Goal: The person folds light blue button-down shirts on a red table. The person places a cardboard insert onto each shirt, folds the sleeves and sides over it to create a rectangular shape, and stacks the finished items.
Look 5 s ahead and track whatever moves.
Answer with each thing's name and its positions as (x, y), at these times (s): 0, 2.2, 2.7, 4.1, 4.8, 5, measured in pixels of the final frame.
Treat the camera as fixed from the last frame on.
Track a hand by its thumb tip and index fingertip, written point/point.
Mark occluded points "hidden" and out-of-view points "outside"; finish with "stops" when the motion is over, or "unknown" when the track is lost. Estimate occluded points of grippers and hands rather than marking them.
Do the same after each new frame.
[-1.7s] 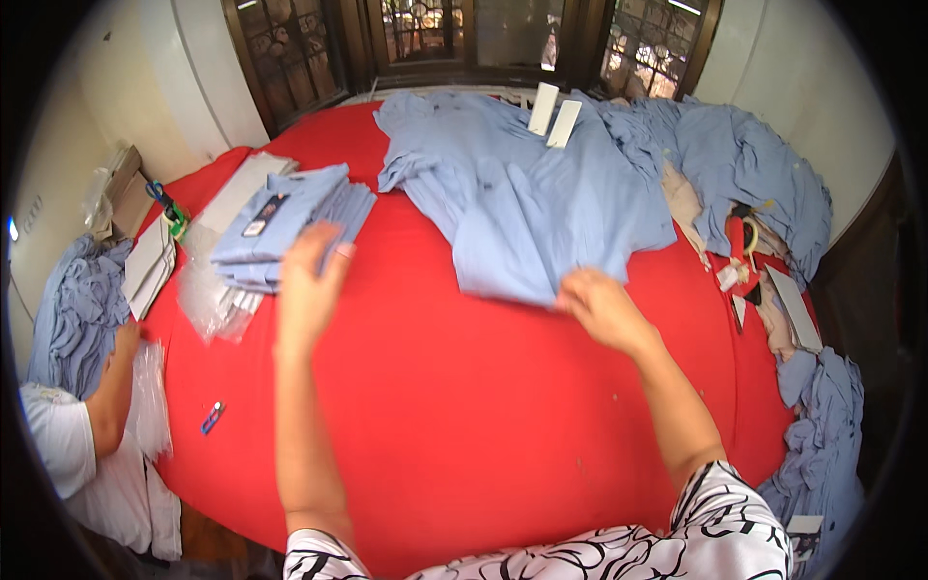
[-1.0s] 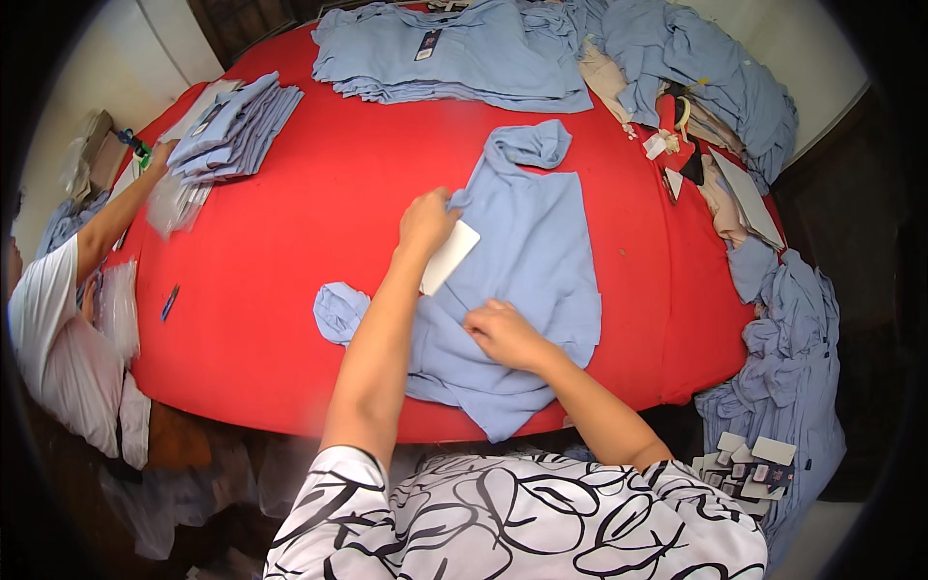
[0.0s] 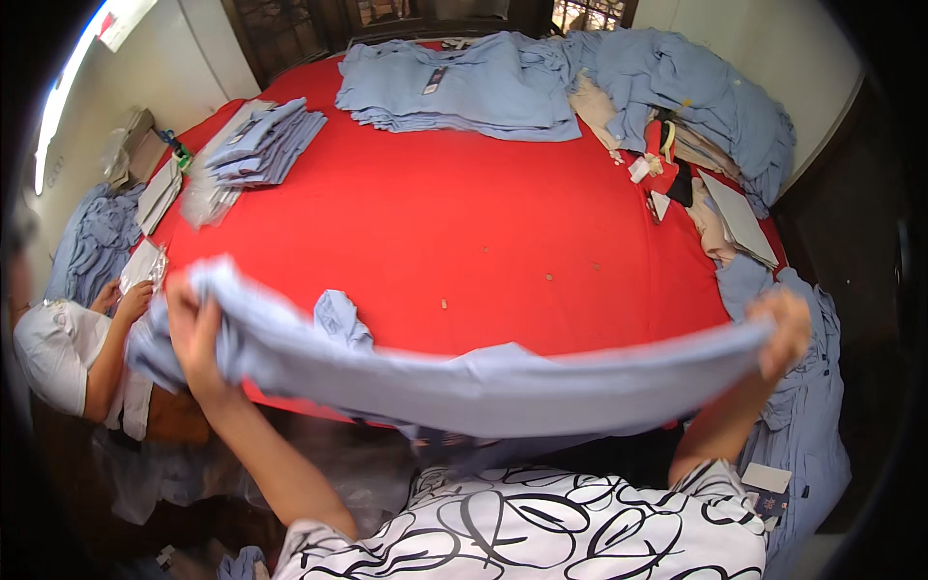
light blue shirt with hang tag: (478, 389) (406, 299) stops
beige cardboard insert: (737, 216) (737, 216) (737, 216) (735, 218) (661, 149) (437, 172)
left hand: (211, 291)/(207, 280) (326, 339)/(305, 317) (338, 198)/(325, 181) (439, 189)/(441, 167) (302, 287)/(289, 269) (288, 306)/(277, 291)
right hand: (758, 321)/(746, 316) (572, 301)/(581, 279) (544, 165)/(555, 153) (726, 218)/(743, 212) (675, 160)/(676, 152) (479, 154)/(474, 144)

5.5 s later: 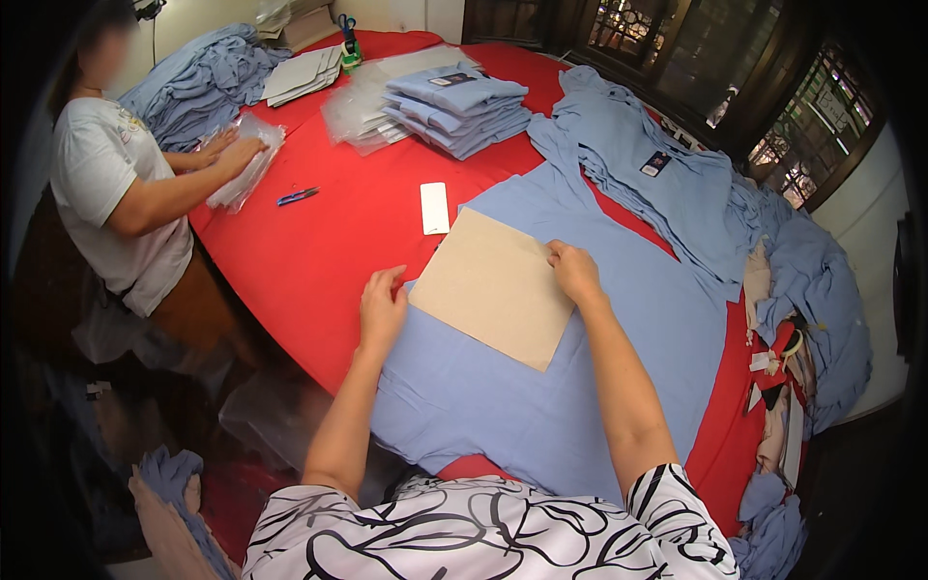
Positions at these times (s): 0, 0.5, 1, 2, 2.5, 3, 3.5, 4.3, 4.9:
light blue shirt with hang tag: (544, 362) (544, 362) (544, 362) (544, 362) (544, 362) (544, 362) (544, 362) (553, 373) (551, 381)
left hand: (408, 290)/(406, 268) (498, 303)/(482, 267) (498, 303)/(481, 266) (508, 300)/(489, 263) (509, 301)/(490, 265) (500, 303)/(482, 266) (489, 303)/(473, 264) (446, 291)/(472, 266) (445, 291)/(484, 271)
right hand: (552, 258)/(549, 252) (539, 272)/(545, 249) (528, 293)/(536, 270) (588, 254)/(594, 245) (602, 255)/(601, 259) (587, 268)/(599, 269) (578, 192)/(586, 182) (625, 276)/(618, 252) (705, 408)/(713, 395)

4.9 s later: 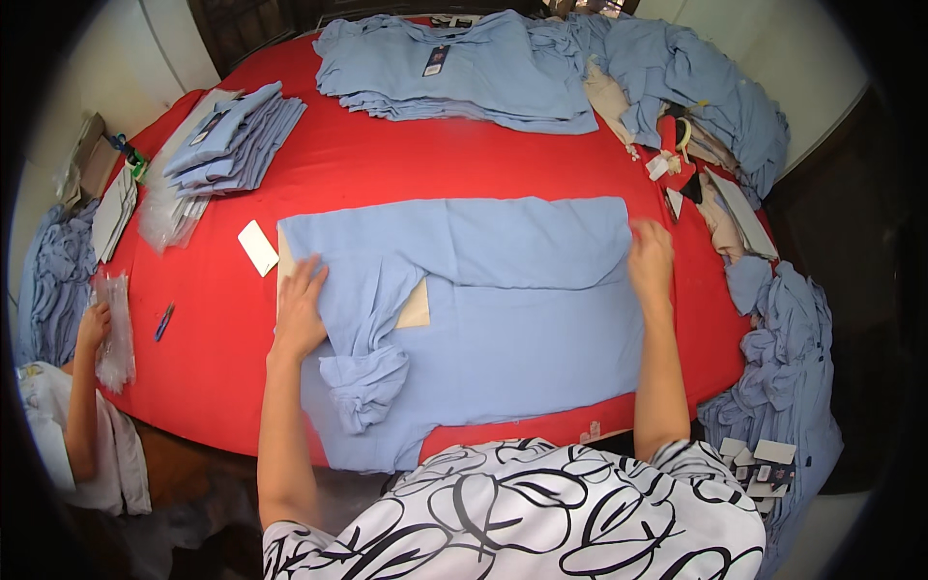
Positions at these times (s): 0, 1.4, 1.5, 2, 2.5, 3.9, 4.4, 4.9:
light blue shirt with hang tag: (471, 312) (458, 313) (456, 310) (460, 270) (462, 270) (467, 260) stops
left hand: (314, 307)/(332, 266) (331, 287)/(331, 291) (308, 266)/(326, 284) (332, 280)/(319, 263) (318, 265)/(312, 255) (393, 240)/(395, 209) (480, 268)/(479, 239) (481, 268)/(480, 237)
right hand: (629, 245)/(629, 229) (401, 433)/(394, 425) (382, 355)/(382, 346) (606, 344)/(612, 335) (595, 243)/(609, 226) (519, 243)/(513, 225) (520, 220)/(523, 220) (508, 213)/(511, 215)

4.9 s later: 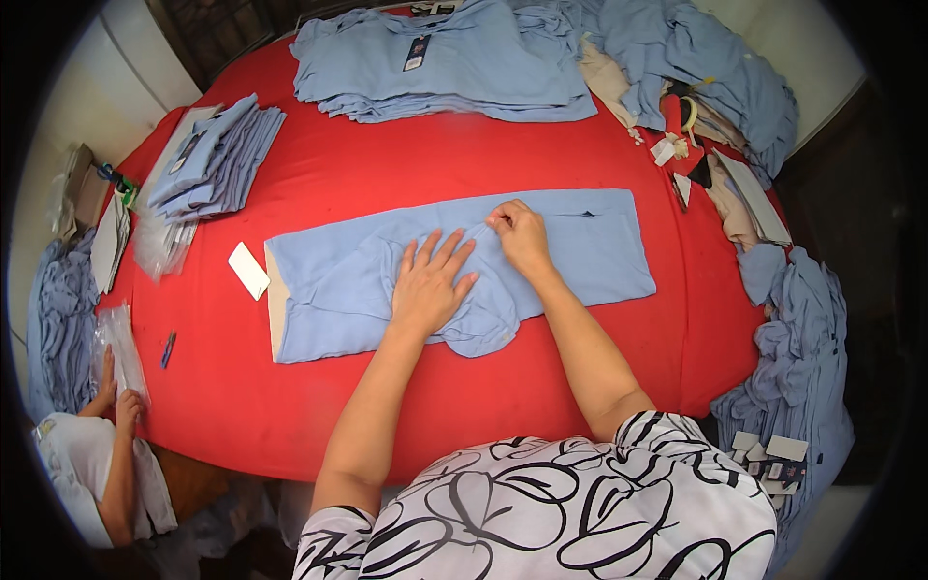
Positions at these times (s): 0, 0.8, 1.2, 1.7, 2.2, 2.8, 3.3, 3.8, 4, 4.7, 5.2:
light blue shirt with hang tag: (464, 271) (472, 269) (454, 275) (418, 283) (439, 277) (447, 274) (401, 281) (402, 280) (401, 279) (415, 279) (404, 282)
left hand: (472, 277)/(468, 244) (473, 277)/(465, 268) (496, 273)/(488, 247) (412, 263)/(416, 242) (453, 276)/(459, 256) (466, 231)/(460, 219) (437, 264)/(441, 251) (483, 256)/(485, 232) (509, 216)/(521, 198) (510, 220)/(512, 207) (527, 228)/(509, 206)
right hand: (497, 214)/(501, 215) (642, 269)/(653, 263) (613, 236)/(629, 225) (467, 289)/(479, 249) (570, 224)/(564, 215) (586, 214)/(583, 185) (532, 234)/(544, 223) (534, 239)/(529, 224) (534, 236)/(531, 223) (525, 243)/(516, 238) (525, 267)/(525, 251)

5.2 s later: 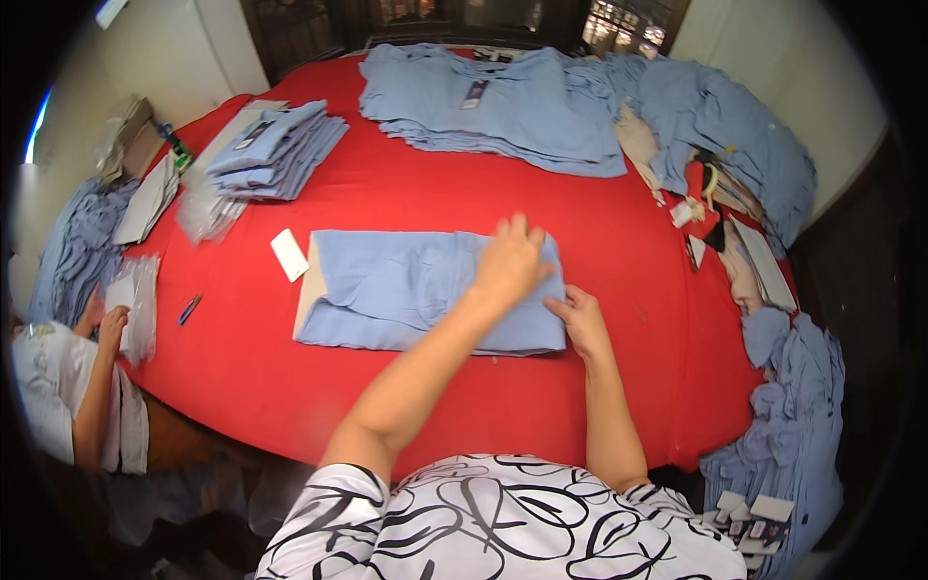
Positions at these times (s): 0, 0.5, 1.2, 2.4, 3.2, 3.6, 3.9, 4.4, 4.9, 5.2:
light blue shirt with hang tag: (435, 290) (379, 280) (420, 305) (444, 322) (458, 322) (448, 320) (456, 323) (452, 314) (451, 325) (460, 332)
beige cardboard insert: (312, 284) (325, 295) (342, 309) (424, 387) (478, 389) (475, 386) (480, 386) (483, 378) (478, 390) (475, 395)
left hand: (550, 264)/(538, 243) (352, 240)/(349, 236) (369, 335)/(353, 341) (389, 381)/(393, 343) (420, 384)/(398, 376) (419, 382)/(405, 385) (422, 380)/(412, 380) (433, 384)/(420, 379) (425, 393)/(408, 399) (422, 399)/(407, 402)
right hand: (543, 299)/(545, 287) (506, 342)/(489, 318) (489, 275)/(477, 262) (498, 290)/(502, 285) (584, 398)/(587, 400) (467, 254)/(473, 251) (524, 299)/(527, 303) (521, 363)/(525, 361) (521, 372)/(524, 369) (521, 385)/(523, 386)

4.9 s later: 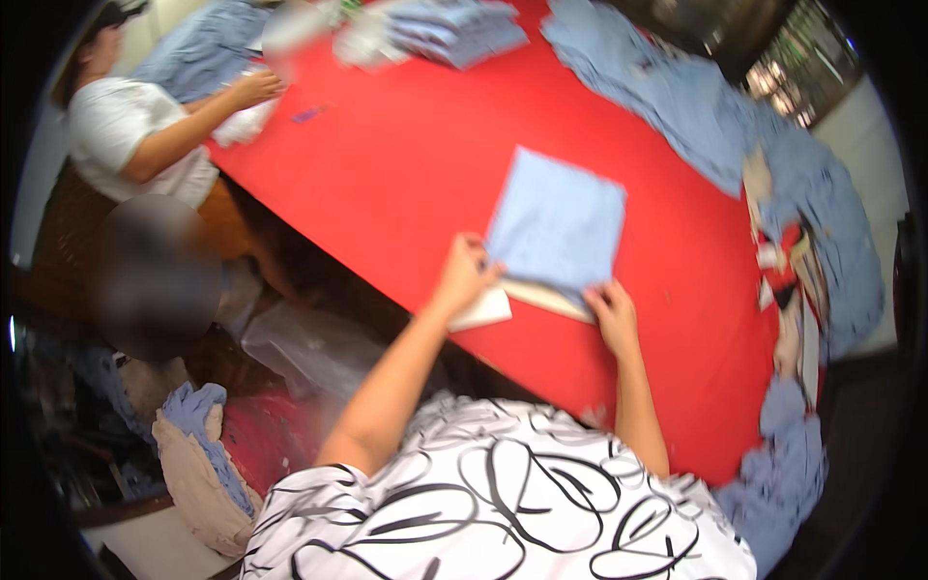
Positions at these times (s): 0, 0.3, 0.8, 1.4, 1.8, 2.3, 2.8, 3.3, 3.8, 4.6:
light blue shirt with hang tag: (558, 225) (565, 231) (562, 234) (560, 231) (560, 231) (560, 231) (558, 216) (552, 215) (555, 206) (559, 204)
beige cardboard insert: (545, 297) (543, 296) (535, 303) (558, 311) (558, 311) (558, 311) (545, 284) (546, 279) (550, 270) (549, 268)
left hand: (504, 268)/(485, 268) (501, 270)/(485, 267) (502, 263)/(474, 277) (534, 312)/(550, 284) (538, 311)/(549, 288) (524, 274)/(524, 243) (493, 258)/(483, 244) (487, 262)/(488, 246) (497, 255)/(492, 243) (496, 254)/(491, 242)
right hand: (592, 299)/(594, 299) (589, 306)/(590, 308) (589, 311)/(586, 313) (605, 402)/(623, 412) (550, 201)/(565, 172) (586, 197)/(601, 179) (596, 297)/(603, 289) (595, 295)/(597, 287) (602, 277)/(602, 277) (601, 273)/(607, 278)

